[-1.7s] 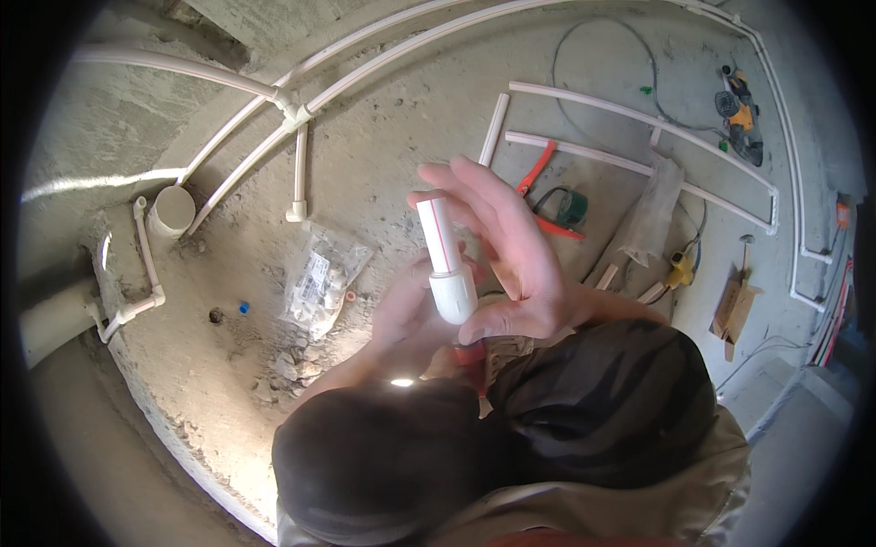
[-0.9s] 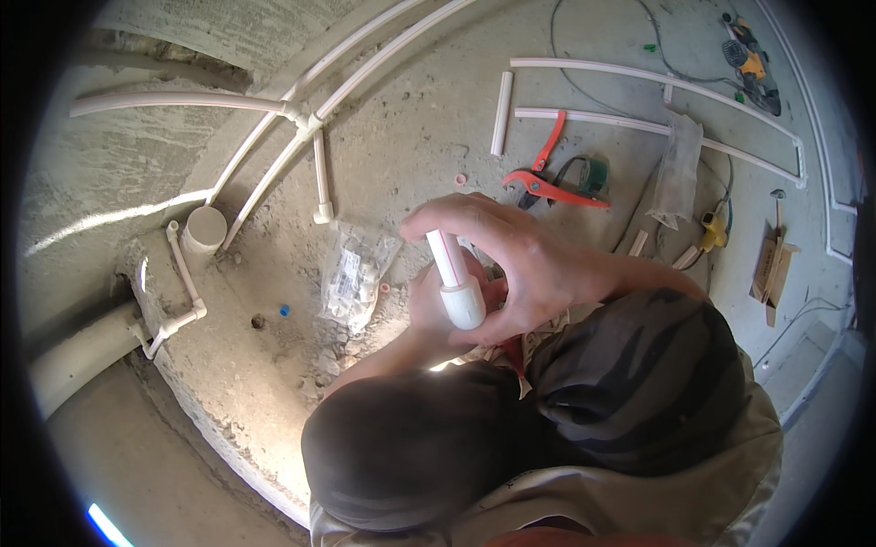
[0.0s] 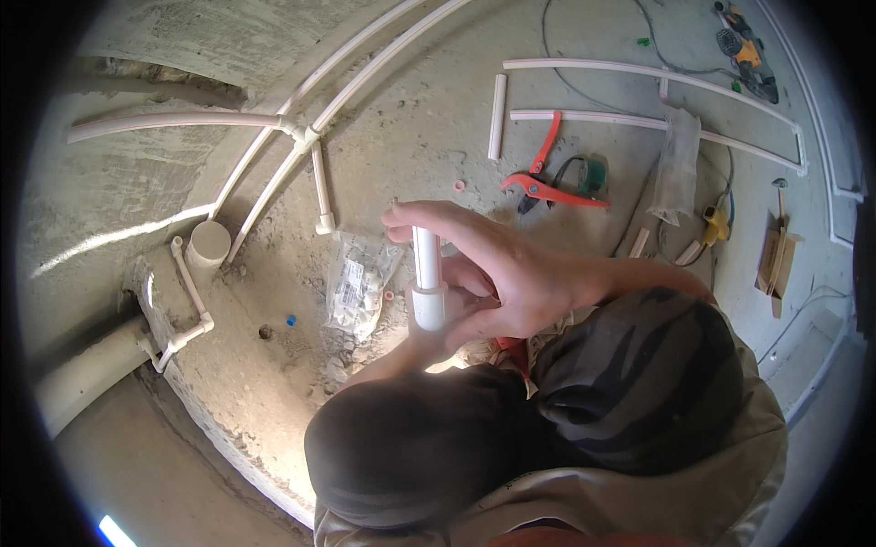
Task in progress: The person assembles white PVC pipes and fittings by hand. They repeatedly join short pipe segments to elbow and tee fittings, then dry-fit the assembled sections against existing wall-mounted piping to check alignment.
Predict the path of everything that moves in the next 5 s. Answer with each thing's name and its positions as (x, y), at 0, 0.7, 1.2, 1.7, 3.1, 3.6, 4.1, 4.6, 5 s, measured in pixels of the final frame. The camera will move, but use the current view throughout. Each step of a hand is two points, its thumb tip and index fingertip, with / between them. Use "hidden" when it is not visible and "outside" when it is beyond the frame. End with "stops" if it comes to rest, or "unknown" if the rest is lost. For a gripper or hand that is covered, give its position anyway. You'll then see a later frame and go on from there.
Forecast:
short white pipe assembly with two elbows: (428, 294) (471, 323) (480, 328) (431, 281) (285, 204) (319, 261) (319, 297) (300, 305) (265, 317)
left hand: (501, 310)/(480, 298) (498, 299)/(498, 296) (494, 302)/(491, 289) (423, 257)/(412, 240) (293, 202)/(309, 210) (333, 271)/(339, 274) (338, 317)/(339, 308) (298, 307)/(315, 310) (281, 318)/(281, 313)
right hand: (454, 341)/(400, 221) (438, 238)/(410, 282) (431, 286)/(406, 302) (449, 264)/(446, 246) (513, 240)/(508, 232) (607, 257)/(605, 255) (629, 257)/(634, 233) (577, 194)/(575, 179) (418, 176)/(413, 168)

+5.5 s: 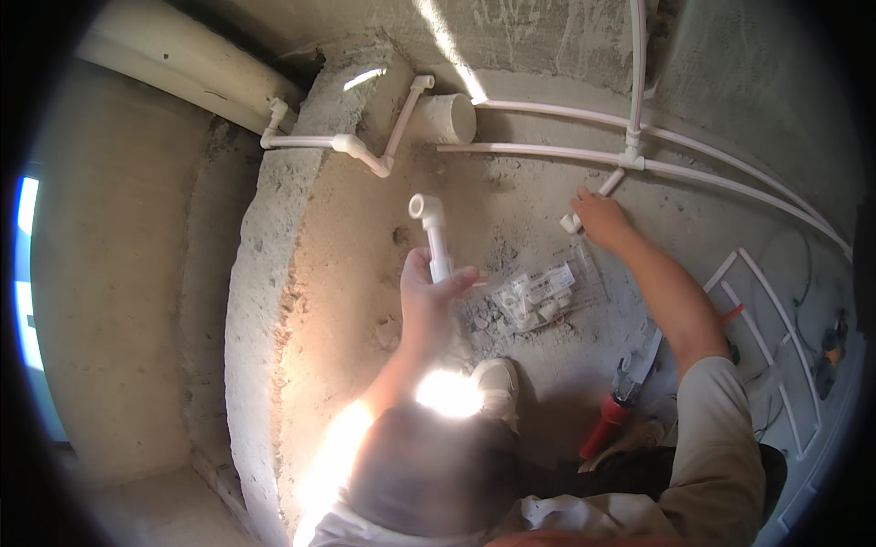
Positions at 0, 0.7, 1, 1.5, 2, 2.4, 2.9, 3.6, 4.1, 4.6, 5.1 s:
short white pipe assembly with two elbows: (437, 248) (384, 203) (331, 124) (353, 111) (352, 111) (357, 106) (363, 103) (365, 102) (352, 115) (345, 113) (339, 115)
straight white pipe with one elbow: (600, 193) (549, 202) (508, 193) (504, 196) (493, 200) (586, 195) (688, 122) (419, 69) (391, 106) (376, 105) (376, 108)
left hand: (471, 268)/(447, 258) (385, 209)/(381, 192) (326, 102)/(274, 87) (338, 99)/(333, 105) (340, 102)/(327, 105) (338, 97)/(333, 97) (347, 97)/(341, 97) (347, 100)/(332, 97) (342, 110)/(330, 111) (263, 140)/(251, 146) (271, 157)/(268, 163)
right hand: (589, 219)/(577, 207) (540, 146)/(525, 159) (487, 156)/(486, 163) (484, 180)/(487, 184) (474, 187)/(476, 190) (564, 181)/(565, 179) (626, 90)/(652, 88) (414, 107)/(432, 94) (383, 132)/(387, 116) (369, 127)/(380, 116) (366, 136)/(388, 119)

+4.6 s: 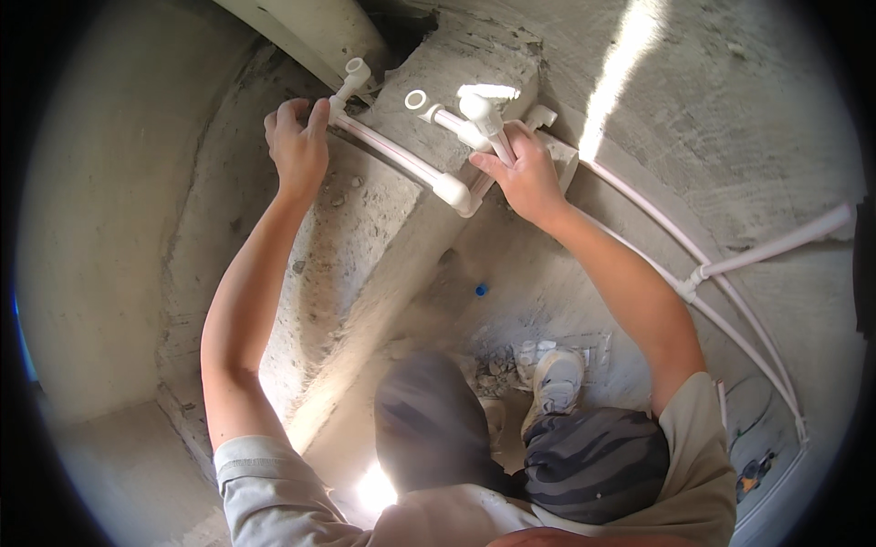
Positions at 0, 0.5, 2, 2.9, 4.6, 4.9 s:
short white pipe assembly with two elbows: (449, 120) (439, 117) (453, 142) (458, 146) (456, 136) (456, 137)
straight white pipe with one elbow: (498, 141) (492, 141) (501, 169) (507, 175) (541, 163) (532, 154)
left hand: (324, 105)/(304, 102) (330, 133)/(321, 133) (335, 142)/(326, 151) (412, 142)/(394, 112) (437, 129)/(418, 109) (436, 131)/(417, 111)
right hand: (474, 157)/(489, 144) (466, 165)/(493, 147) (495, 179)/(482, 141) (503, 182)/(482, 136) (551, 151)/(543, 144) (543, 139)/(530, 136)

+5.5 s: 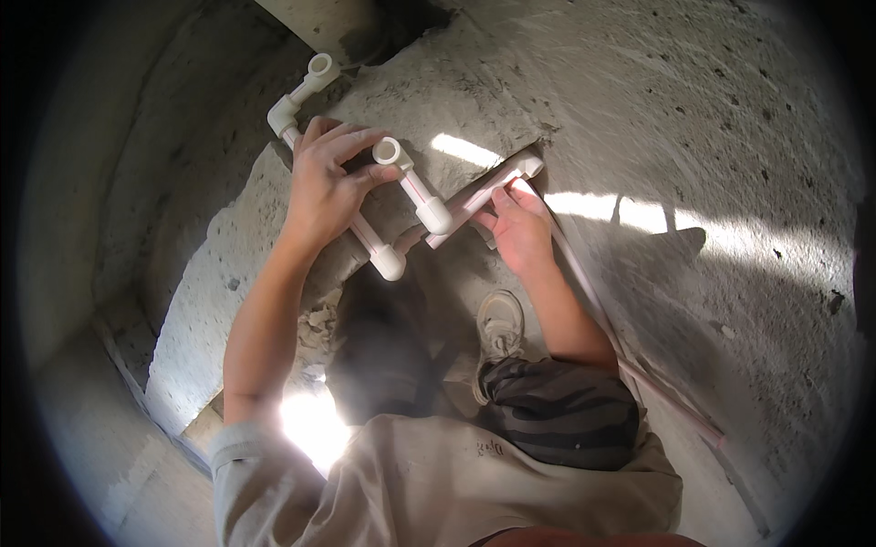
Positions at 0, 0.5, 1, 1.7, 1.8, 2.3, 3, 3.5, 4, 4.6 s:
straight white pipe with one elbow: (483, 200) (490, 213) (428, 281) (432, 275) (435, 274) (436, 272) (419, 276) (411, 289) (441, 272) (497, 252)
right hand: (499, 188)/(490, 177) (496, 212)/(497, 201) (391, 284)/(407, 247) (393, 283)/(398, 246) (394, 282)/(398, 248) (406, 274)/(404, 249) (398, 270)/(412, 240) (400, 270)/(413, 241) (409, 276)/(407, 243) (490, 225)/(479, 220)

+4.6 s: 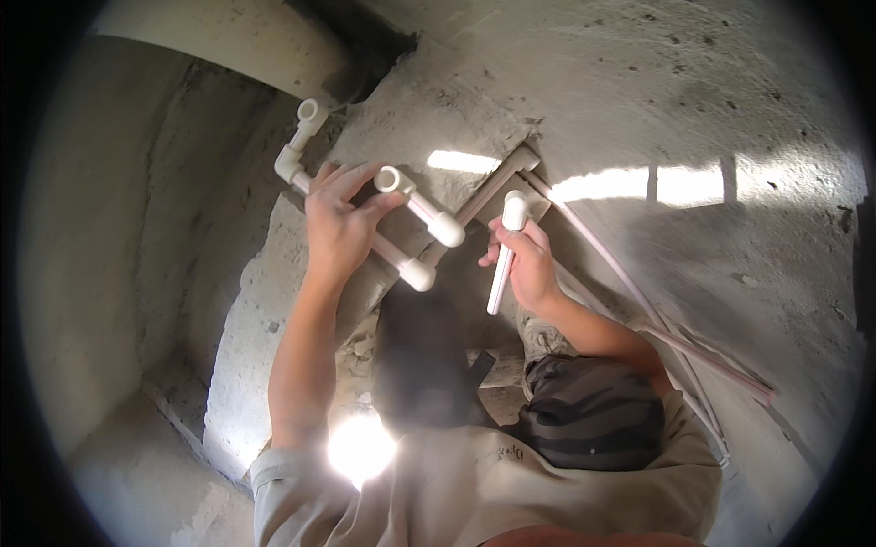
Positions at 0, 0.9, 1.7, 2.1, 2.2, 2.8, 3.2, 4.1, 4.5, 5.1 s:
short white pipe assembly with two elbows: (422, 208) (420, 207) (423, 207) (424, 206) (425, 206) (427, 207) (429, 208) (429, 209) (437, 194) (436, 193)
straight white pipe with one elbow: (505, 252) (495, 194) (488, 192) (468, 182) stops
left hand: (398, 197)/(382, 169) (399, 196)/(382, 169) (399, 197)/(384, 167) (404, 198)/(387, 170) (404, 197)/(387, 171) (405, 200)/(387, 171) (319, 221)/(286, 181) (415, 292)/(340, 214) (416, 291)/(339, 213) (405, 207)/(374, 176)
right hand: (505, 227)/(494, 224) (492, 190)/(490, 194) (504, 181)/(498, 184) (503, 194)/(508, 196) (489, 227)/(502, 206) (456, 245)/(458, 213) (459, 243)/(460, 218) (461, 239)/(458, 216) (467, 229)/(467, 204) (466, 228)/(467, 203)

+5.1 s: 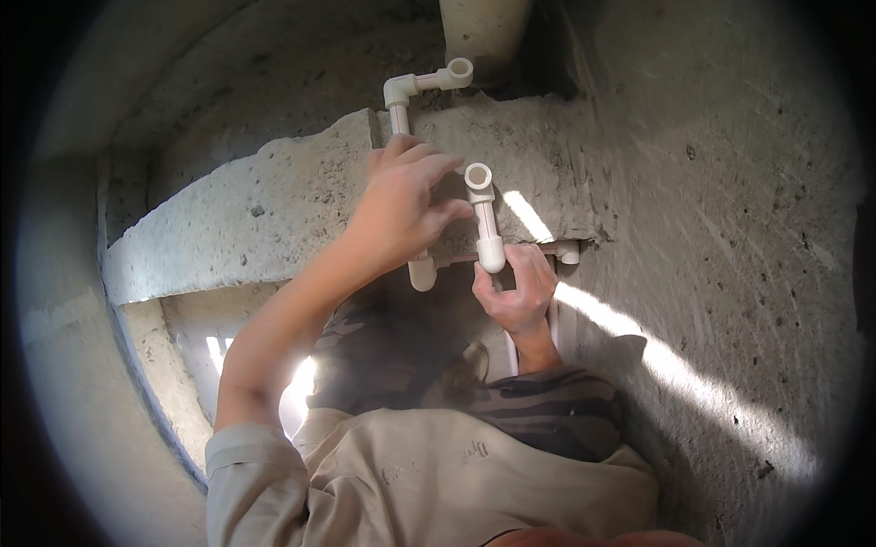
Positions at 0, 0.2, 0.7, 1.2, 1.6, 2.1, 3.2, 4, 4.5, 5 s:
short white pipe assembly with two elbows: (485, 219) (486, 220) (484, 219) (484, 221) (483, 219) (483, 221) (484, 221) (469, 200) (479, 196) (480, 206)
left hand: (458, 211)/(455, 165) (477, 208)/(471, 168) (479, 202)/(471, 171) (481, 202)/(473, 175) (480, 203)/(475, 176) (479, 201)/(473, 176) (481, 201)/(470, 175) (469, 177)/(459, 149) (479, 175)/(468, 153) (478, 186)/(467, 163)
right hand: (483, 264)/(503, 248) (483, 263)/(502, 249) (478, 265)/(500, 249) (479, 266)/(502, 249) (477, 265)/(501, 249) (476, 265)/(500, 247) (517, 275)/(525, 245) (514, 272)/(502, 270) (483, 433)/(482, 431) (520, 460)/(520, 454)

